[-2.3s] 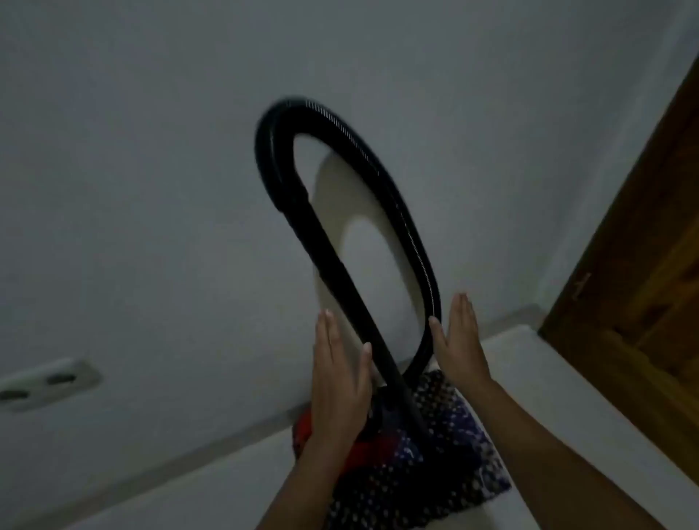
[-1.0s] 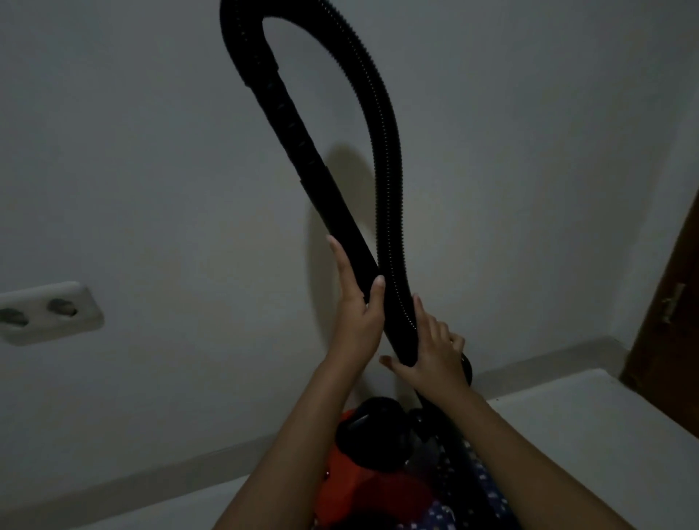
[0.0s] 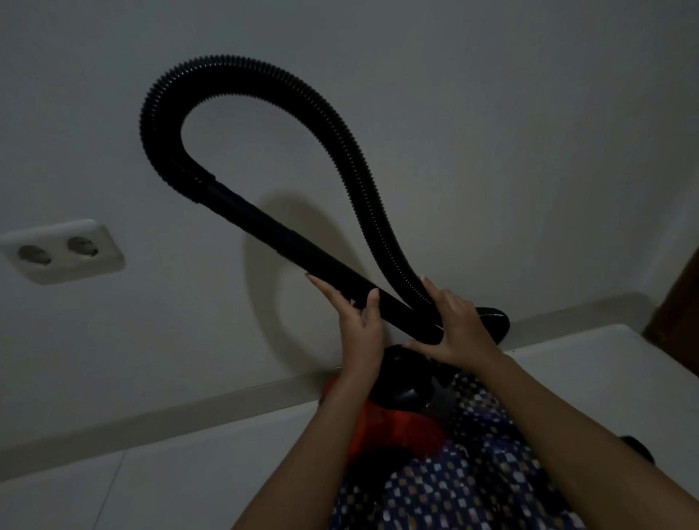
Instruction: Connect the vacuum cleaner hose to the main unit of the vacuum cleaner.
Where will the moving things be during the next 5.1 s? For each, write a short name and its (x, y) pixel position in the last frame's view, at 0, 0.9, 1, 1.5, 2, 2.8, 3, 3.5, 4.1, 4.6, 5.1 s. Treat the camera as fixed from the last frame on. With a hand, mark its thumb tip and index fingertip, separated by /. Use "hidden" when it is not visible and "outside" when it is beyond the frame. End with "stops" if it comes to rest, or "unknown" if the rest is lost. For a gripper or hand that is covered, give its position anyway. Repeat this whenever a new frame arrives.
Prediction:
black vacuum wand with hose and floor nozzle: (382, 305) (388, 310) (391, 305) (437, 304) (448, 285) hidden hidden hidden outside outside outside
red and black vacuum cleaner body: (391, 413) (391, 413) (391, 413) (390, 411) (373, 424) (66, 511) outside outside outside outside outside
left hand: (372, 286)/(306, 267) (372, 301)/(318, 273) (368, 321)/(342, 284) (400, 369)/(401, 341) (388, 394)/(404, 359) outside/(149, 345) outside outside outside outside outside
right hand: (401, 341)/(421, 272) (403, 334)/(429, 275) (408, 332)/(434, 272) (437, 324)/(466, 264) (439, 317)/(470, 246) unknown

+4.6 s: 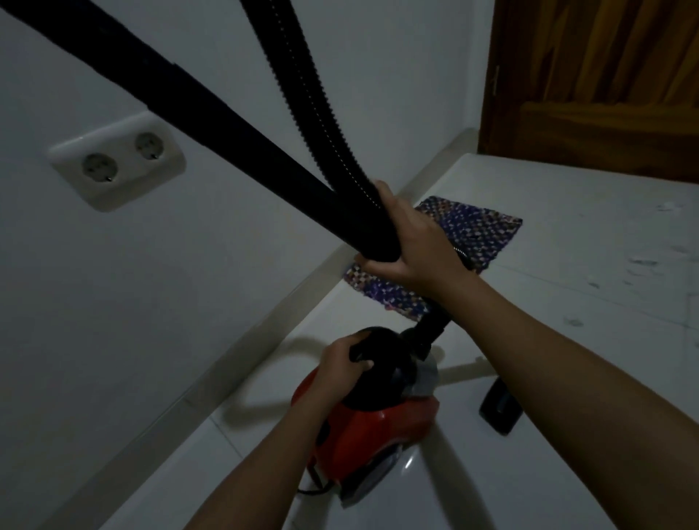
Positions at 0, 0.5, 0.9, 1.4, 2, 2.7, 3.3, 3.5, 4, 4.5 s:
black vacuum wand with hose and floor nozzle: (363, 233) (345, 258) (344, 276) (342, 281) (340, 270) (346, 270) (345, 271) (348, 268) (355, 281) (393, 279)
left hand: (370, 363)/(371, 333) (340, 340)/(346, 333) (308, 394)/(293, 384) (310, 402)/(292, 389) (315, 397)/(296, 387) (318, 391)/(301, 385) (335, 248)/(295, 196) (339, 269)/(327, 231) (339, 274)/(345, 250) (373, 271)/(369, 259)
right hand: (356, 252)/(373, 176) (339, 275)/(354, 209) (336, 287)/(348, 229) (336, 291)/(345, 235) (335, 287)/(342, 220) (339, 285)/(345, 220) (351, 293)/(350, 220) (361, 295)/(354, 221) (372, 301)/(365, 228) (407, 290)/(411, 255)

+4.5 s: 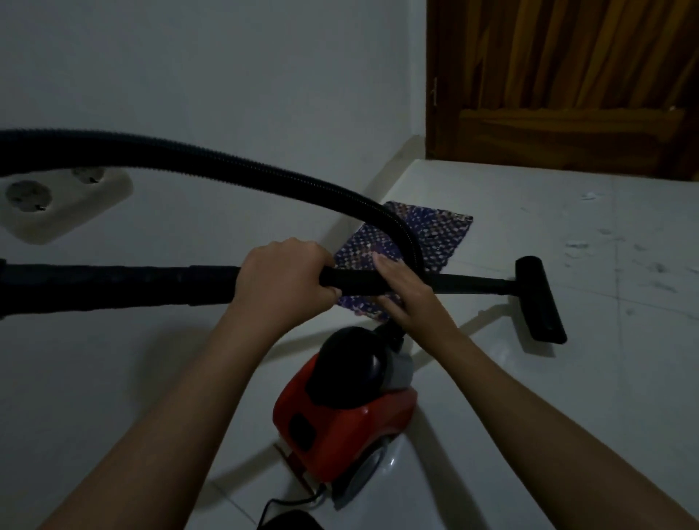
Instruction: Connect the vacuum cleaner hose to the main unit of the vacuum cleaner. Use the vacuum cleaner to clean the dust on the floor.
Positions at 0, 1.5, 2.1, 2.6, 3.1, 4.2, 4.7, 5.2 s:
black vacuum wand with hose and floor nozzle: (360, 282) (455, 291) (472, 337) (456, 321) (467, 322) (561, 208) (519, 157) (521, 134)
left hand: (340, 276)/(335, 264) (461, 300)/(445, 269) (473, 345)/(498, 320) (452, 316)/(474, 272) (473, 325)/(497, 295) (597, 187)/(588, 200) (537, 132)/(537, 142) (542, 109)/(539, 118)
right hand: (375, 291)/(375, 257) (451, 296)/(469, 298) (468, 339)/(468, 325) (453, 327)/(458, 314) (461, 321)/(463, 316) (536, 215)/(537, 213) (504, 164)/(507, 169) (507, 146)/(505, 151)

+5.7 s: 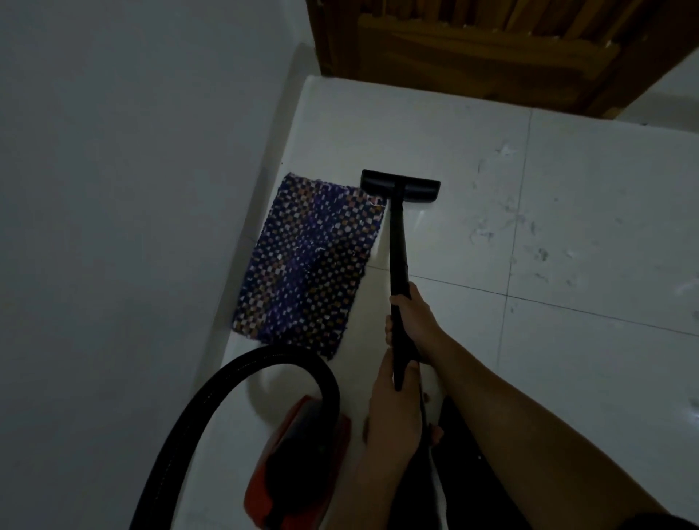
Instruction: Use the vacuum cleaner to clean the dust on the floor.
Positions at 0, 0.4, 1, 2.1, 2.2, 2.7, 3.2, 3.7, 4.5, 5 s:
black vacuum wand with hose and floor nozzle: (400, 320) (394, 314) (456, 245) (532, 186) (537, 190) (539, 223) (526, 249) (503, 299) (524, 363) (516, 410)
left hand: (415, 355)/(417, 339) (407, 347)/(407, 331) (477, 258)/(466, 251) (553, 190)/(537, 182) (562, 195)/(544, 190) (566, 234)/(549, 222) (551, 264)/(539, 246) (522, 330)/(516, 308) (557, 409)/(538, 378) (547, 473)/(531, 434)
right hand: (389, 301)/(387, 290) (385, 295)/(382, 284) (445, 230)/(443, 221) (518, 171)/(517, 165) (522, 178)/(521, 168) (524, 208)/(521, 202) (510, 233)/(508, 227) (490, 280)/(489, 270) (504, 335)/(500, 323) (498, 379)/(496, 362)

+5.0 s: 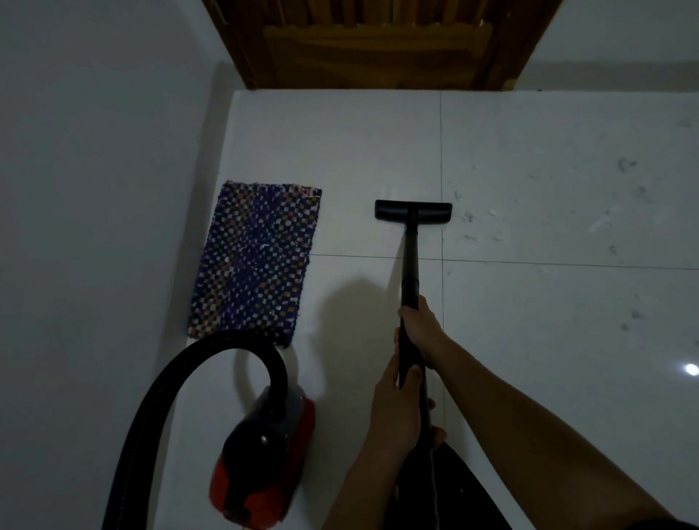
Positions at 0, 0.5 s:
black vacuum wand with hose and floor nozzle: (408, 331) (417, 405)
left hand: (418, 367)/(412, 344) (423, 458)/(415, 424)
right hand: (401, 313)/(401, 302) (408, 378)/(409, 363)

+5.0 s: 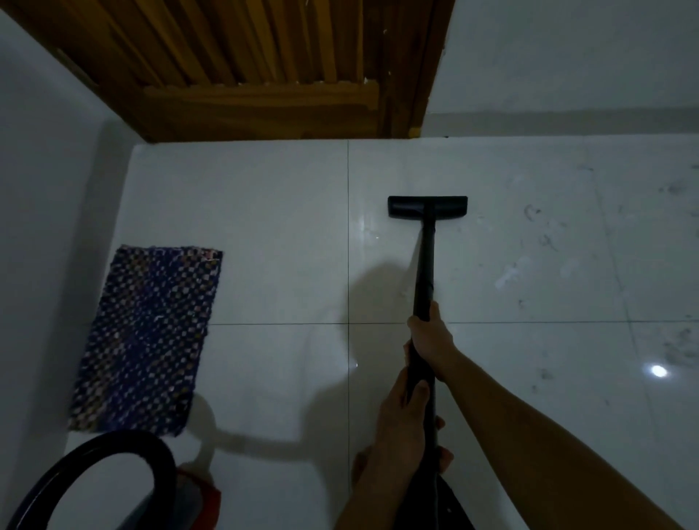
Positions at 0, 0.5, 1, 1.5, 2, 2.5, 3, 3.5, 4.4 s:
black vacuum wand with hose and floor nozzle: (419, 342) (439, 417) (450, 511) outside outside outside outside outside outside
left hand: (426, 381)/(434, 362) (451, 475)/(452, 447) outside outside outside outside outside outside outside
right hand: (413, 320)/(424, 298) (429, 386)/(439, 362) (435, 471)/(445, 437) outside/(433, 508) outside outside outside outside outside

